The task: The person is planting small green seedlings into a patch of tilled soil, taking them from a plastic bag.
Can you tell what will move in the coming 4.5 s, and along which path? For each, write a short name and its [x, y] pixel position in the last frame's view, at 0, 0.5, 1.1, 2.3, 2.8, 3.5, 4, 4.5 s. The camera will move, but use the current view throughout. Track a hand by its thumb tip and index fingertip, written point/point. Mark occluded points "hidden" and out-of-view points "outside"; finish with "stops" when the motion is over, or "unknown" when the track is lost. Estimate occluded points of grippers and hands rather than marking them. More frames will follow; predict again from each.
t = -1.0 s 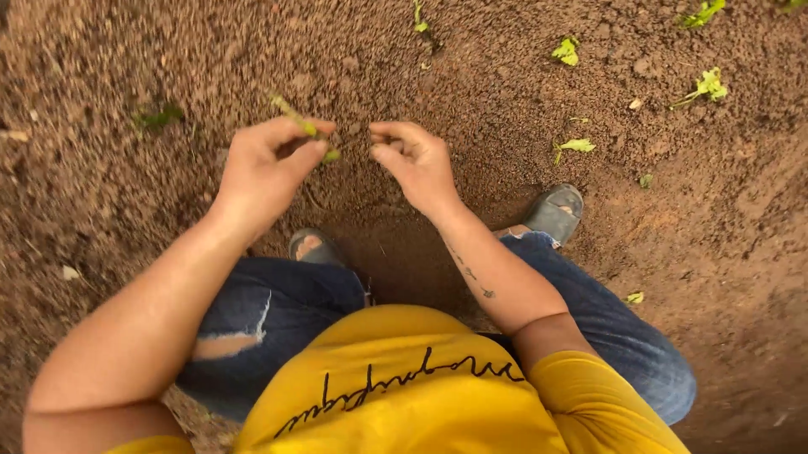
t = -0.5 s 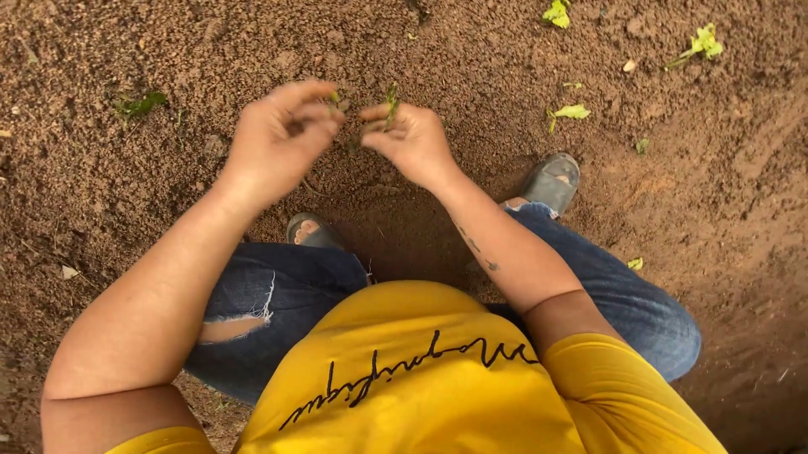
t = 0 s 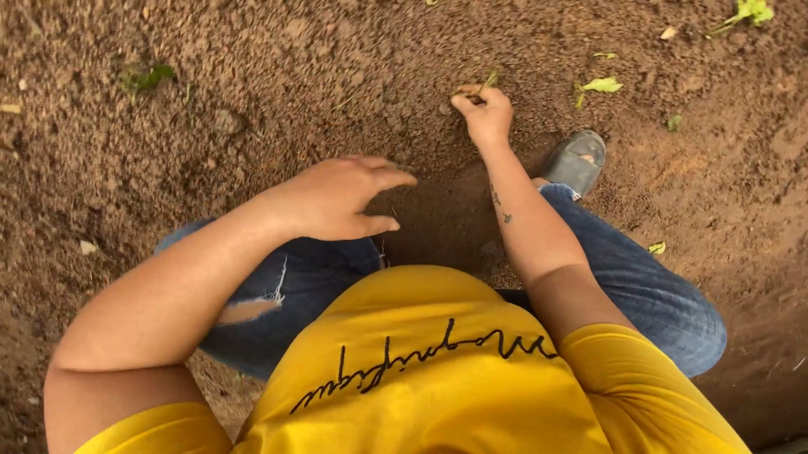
left hand: [396, 228]/[418, 181] [392, 250]/[410, 195] [392, 250]/[409, 193] [252, 289]/[258, 260] [352, 408]/[306, 344] outside unknown
right hand: [454, 96]/[458, 93] [479, 109]/[487, 95] [477, 110]/[487, 119] [773, 236]/outside [712, 339]/outside outside outside outside

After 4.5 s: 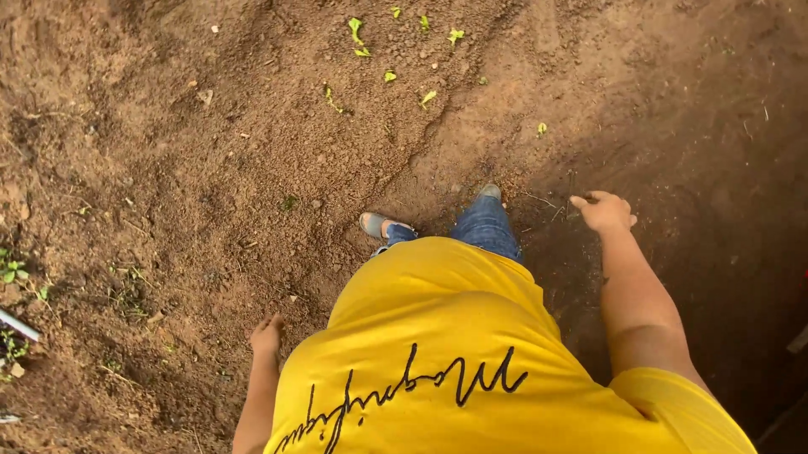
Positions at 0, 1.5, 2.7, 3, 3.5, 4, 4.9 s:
left hand: [282, 309]/[274, 314] [469, 2]/[446, 8] outside outside outside outside outside
right hand: [571, 195]/[589, 196] [702, 144]/[701, 159] outside outside outside outside outside

